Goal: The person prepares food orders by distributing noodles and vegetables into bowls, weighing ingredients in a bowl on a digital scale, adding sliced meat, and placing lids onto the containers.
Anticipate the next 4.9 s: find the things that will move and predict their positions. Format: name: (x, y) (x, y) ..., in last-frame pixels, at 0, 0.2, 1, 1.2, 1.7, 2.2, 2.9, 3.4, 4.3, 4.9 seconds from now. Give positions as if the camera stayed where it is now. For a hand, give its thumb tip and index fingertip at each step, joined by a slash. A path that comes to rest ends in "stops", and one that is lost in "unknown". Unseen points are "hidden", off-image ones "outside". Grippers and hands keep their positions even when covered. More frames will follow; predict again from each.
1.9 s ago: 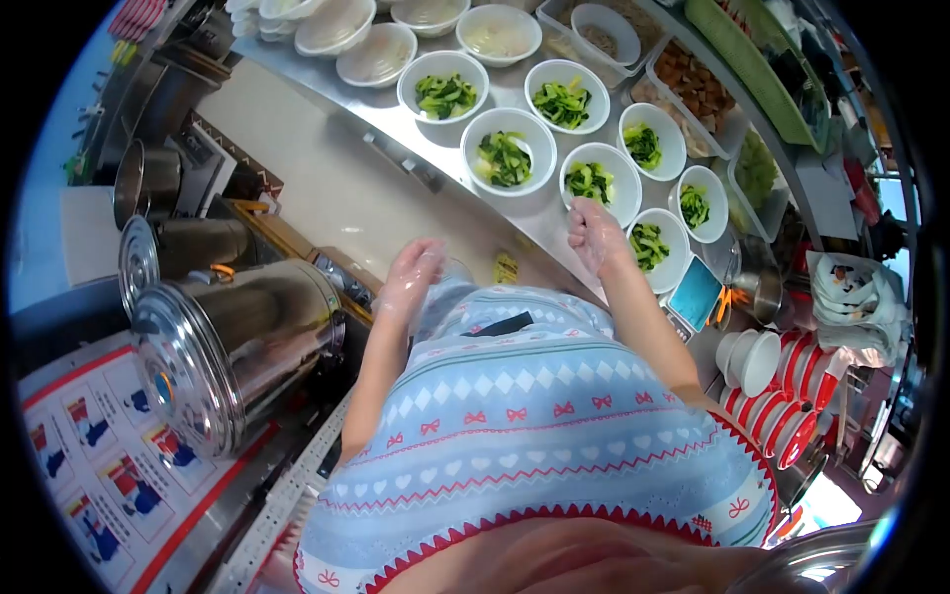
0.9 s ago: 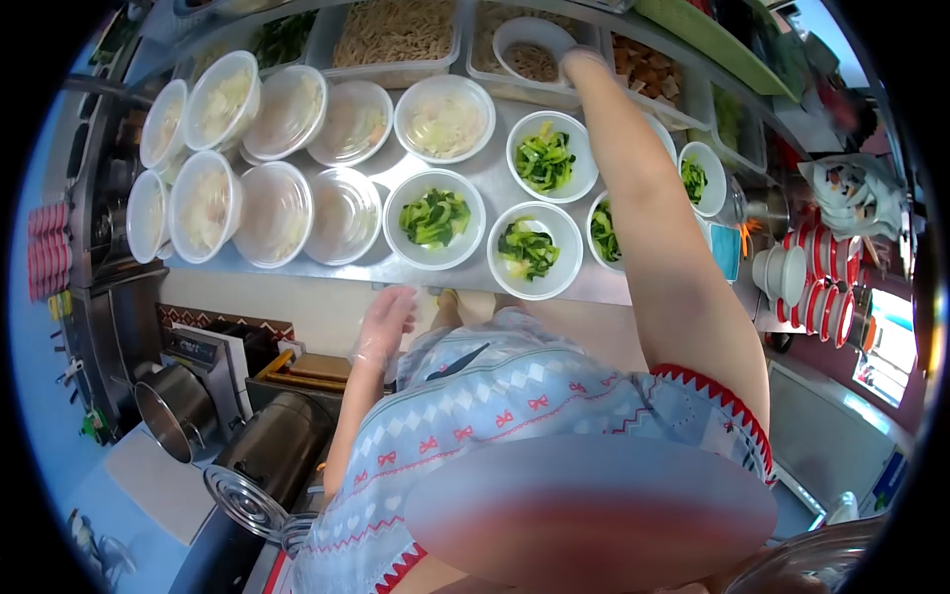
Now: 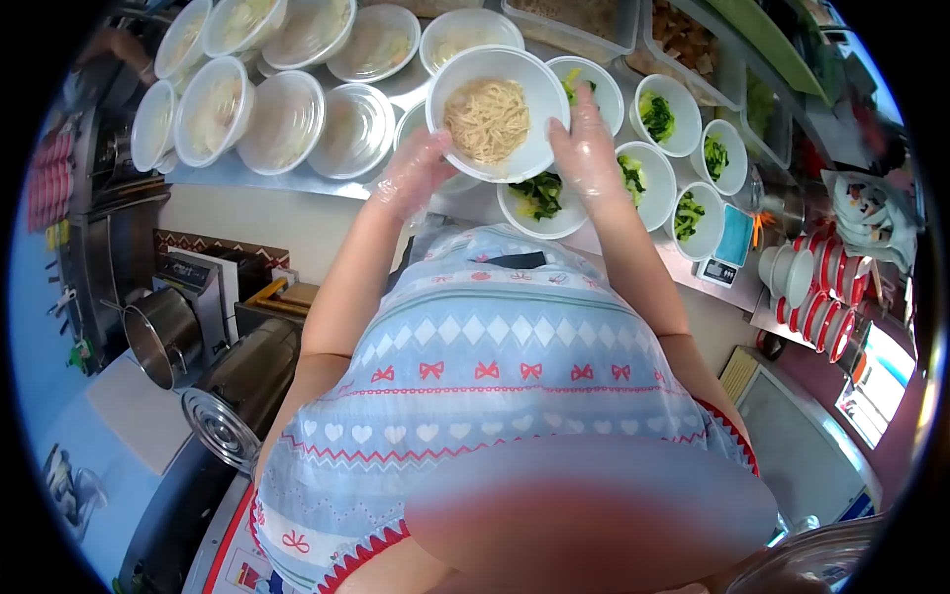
white plastic bowl: (497, 113) (491, 119) (419, 109) (418, 107) (429, 93) (483, 73) (533, 65) (564, 60) (503, 66) (423, 108)
handful of pale noodles: (487, 119) (468, 129) (426, 111) (423, 103) (430, 110) (507, 89) (580, 75) (555, 82) (668, 20) (560, 99)
handful of pale noodles: hidden hidden hidden hidden hidden hidden hidden hidden (543, 74) (459, 119)
left hand: (442, 132)/(456, 124) (444, 141)/(458, 131) (382, 142)/(396, 140) (380, 143)/(394, 137) (392, 134)/(405, 115) (460, 110)/(469, 100) (525, 89)/(522, 79) (548, 81)/(547, 77) (493, 87)/(498, 80) (404, 145)/(415, 129)
right hand: (551, 124)/(551, 101) (478, 139)/(472, 99) (425, 104)/(407, 96) (419, 90)/(405, 84) (436, 95)/(422, 85) (527, 75)/(513, 66) (614, 65)/(599, 53) (572, 86)/(556, 73) (670, 29)/(677, 14) (607, 80)/(596, 67)

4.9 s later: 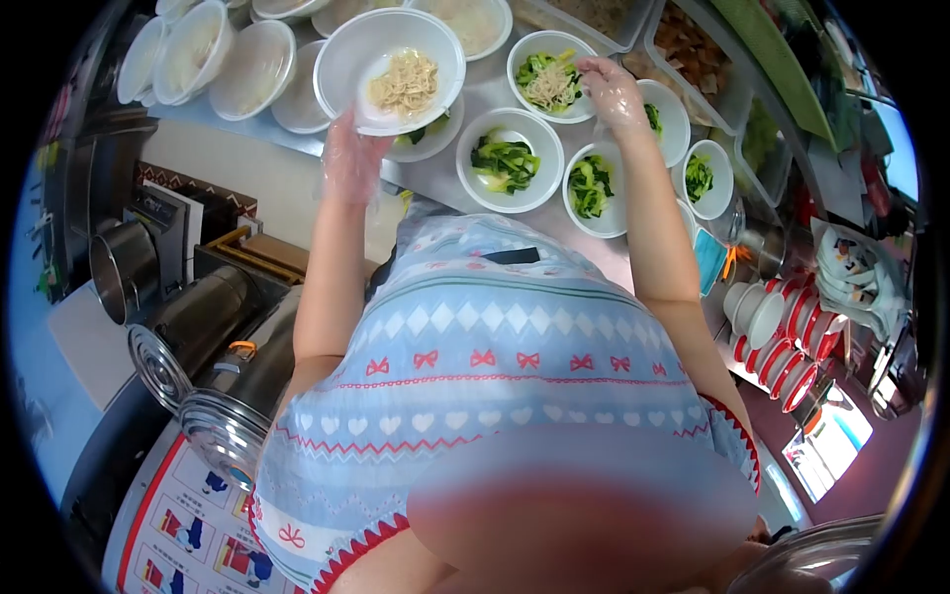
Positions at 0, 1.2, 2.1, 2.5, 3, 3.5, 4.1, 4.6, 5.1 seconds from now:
white plastic bowl: (389, 71) (303, 118) (386, 61) (431, 42) (372, 47) (413, 40) (441, 46) (419, 44) (421, 46)
handful of pale noodles: (402, 83) (434, 63) (388, 126) stops
left hand: (351, 105)/(370, 90) (269, 155)/(287, 139) (348, 97)/(335, 62) (390, 46)/(398, 34) (318, 64)/(333, 48) (374, 67)/(359, 44) (391, 59)/(389, 36) (371, 53)/(380, 36) (338, 72)/(362, 64)
right hand: (589, 71)/(581, 57) (385, 79)/(389, 54) (355, 111)/(360, 110) (420, 50)/(427, 50) (514, 58)/(526, 54) (387, 86)/(404, 84) (456, 4)/(456, 22) (518, 90)/(514, 95) (508, 146)/(501, 141)

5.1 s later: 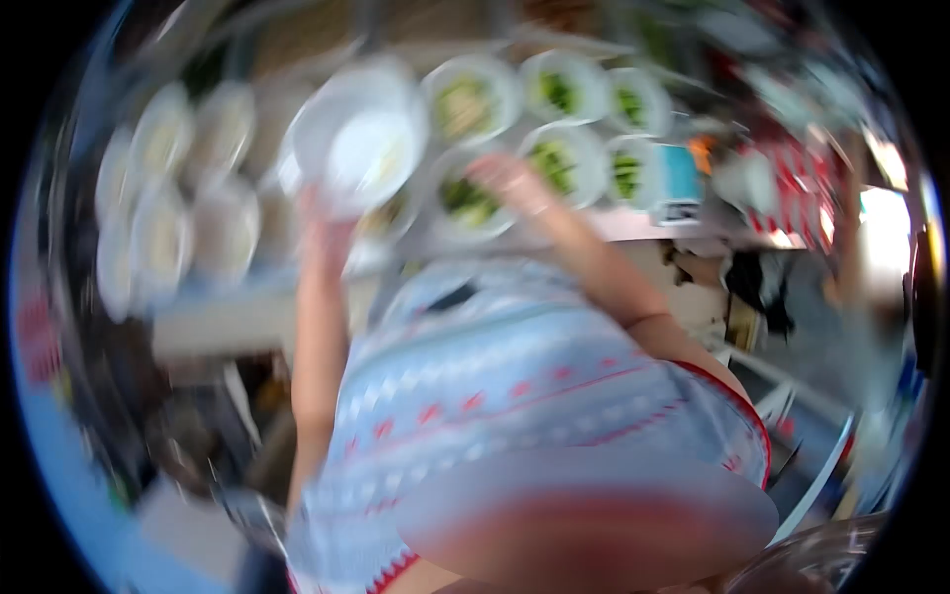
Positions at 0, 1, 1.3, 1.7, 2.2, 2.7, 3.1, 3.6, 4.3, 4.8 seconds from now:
white plastic bowl: (358, 138) (339, 155) (321, 177) (296, 203) (274, 245) (216, 354) (133, 446) (93, 436) (75, 460) (62, 425)
left hand: (306, 193)/(318, 180) (309, 186)/(327, 168) (280, 216)/(300, 192) (254, 250)/(272, 224) (244, 297)/(253, 269) (210, 418)/(216, 384) (149, 481)/(145, 463) (99, 465)/(97, 460) (79, 470)/(81, 470) (67, 432)/(60, 429)
right hand: (473, 176)/(464, 177) (560, 172)/(537, 159) (527, 196)/(526, 203) (528, 179)/(508, 171) (518, 166)/(517, 185) (423, 171)/(444, 184) (133, 320)/(147, 335) (43, 344)/(47, 351) (33, 363)/(34, 367) unknown

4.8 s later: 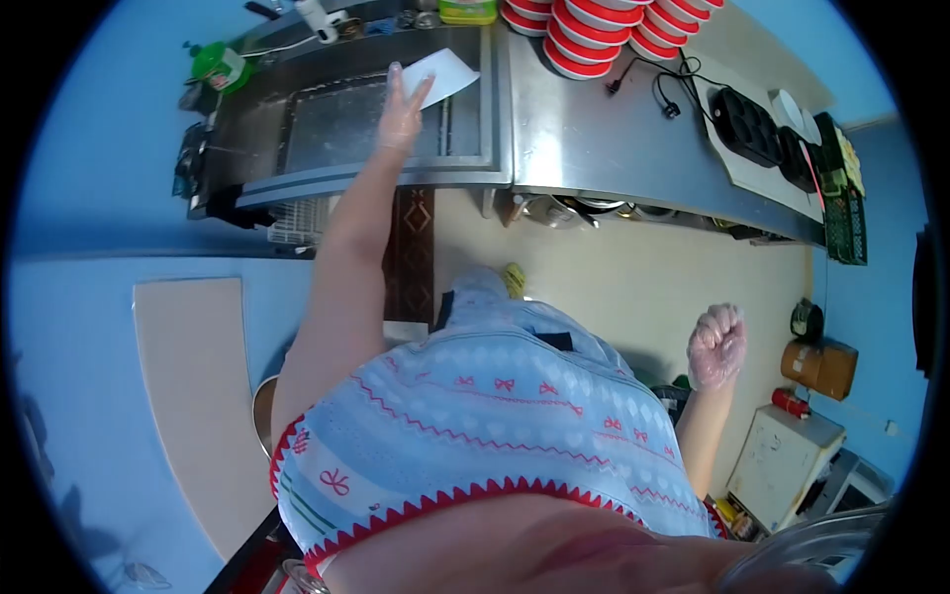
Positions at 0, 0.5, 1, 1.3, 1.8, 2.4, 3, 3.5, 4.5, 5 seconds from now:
white plastic bowl: (438, 77) (444, 45) (575, 105) (575, 105) hidden hidden hidden hidden hidden hidden
left hand: (411, 104)/(430, 75) (426, 64)/(430, 38) (567, 144)/(560, 142) (708, 299)/(714, 303) outside outside outside outside outside outside
right hand: (737, 310)/(733, 325) (712, 276)/(709, 294) (693, 356)/(685, 361) (648, 461)/(640, 464) outside outside outside outside outside outside

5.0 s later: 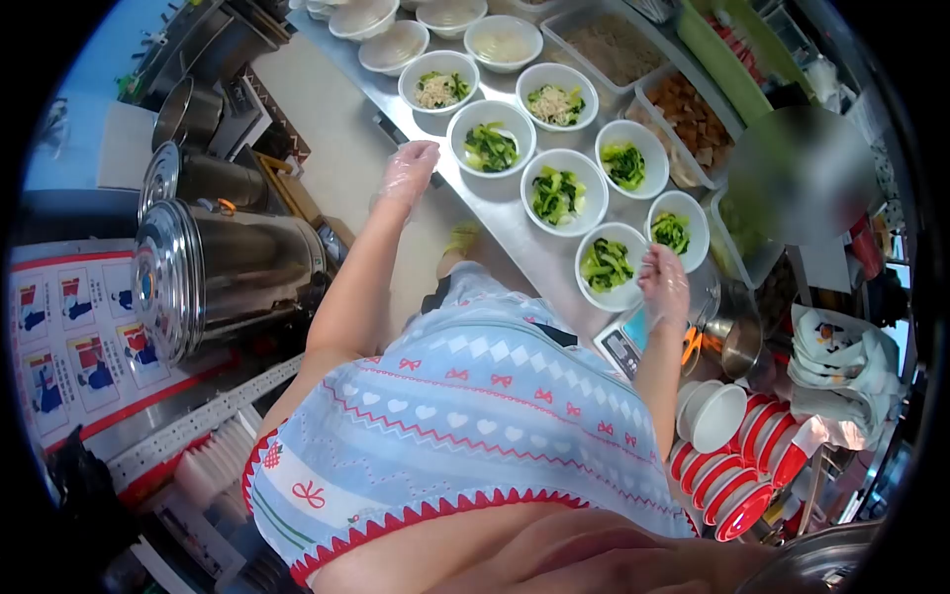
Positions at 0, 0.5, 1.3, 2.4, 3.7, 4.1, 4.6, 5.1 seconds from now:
white bowl of noodles, cabbage and tofu: (503, 43) (506, 45) (483, 22) (639, 356) (508, 182) (411, 187) (526, 180) (677, 342)
clear round plastic lid: (503, 39) (507, 42) (486, 22) (641, 355) (668, 211) (508, 53) (627, 261) (679, 330)
left hand: (439, 149)/(439, 147) (452, 56)/(453, 52) (441, 6)/(446, 11) (675, 310)/(672, 319) (463, 201)/(475, 175) (372, 216)/(391, 193) (471, 169)/(491, 169) (661, 336)/(675, 306)
right hand: (666, 249)/(654, 246) (562, 147)/(549, 146) (567, 161)/(553, 161) (695, 335)/(703, 333) (695, 270)/(702, 265) (524, 79)/(522, 73) (624, 238)/(626, 226) (699, 345)/(692, 334)

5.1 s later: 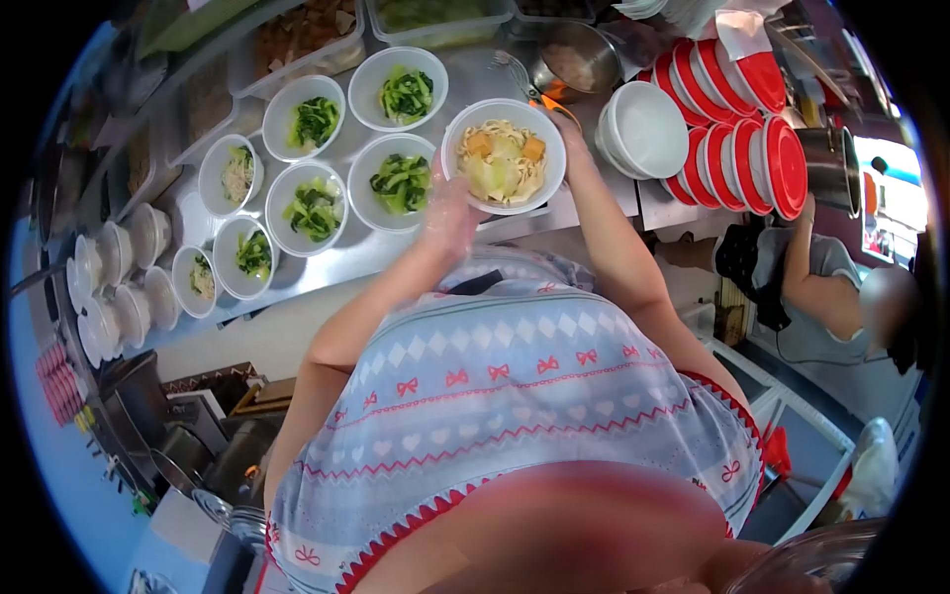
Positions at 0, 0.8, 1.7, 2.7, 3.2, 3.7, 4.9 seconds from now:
clear round plastic lid: (491, 146) (649, 117) (648, 133) stops
left hand: (473, 184)/(454, 143) (495, 184)/(466, 154) (385, 226)/(383, 215) (346, 233)/(354, 230) (308, 233)/(314, 226) (293, 230)/(297, 223) (251, 247)/(259, 243)
right hand: (543, 112)/(529, 113) (670, 152)/(661, 155) (543, 209)/(530, 201) (536, 213)/(527, 205) (537, 223)/(527, 205) (549, 225)/(545, 201) (544, 214)/(542, 203)

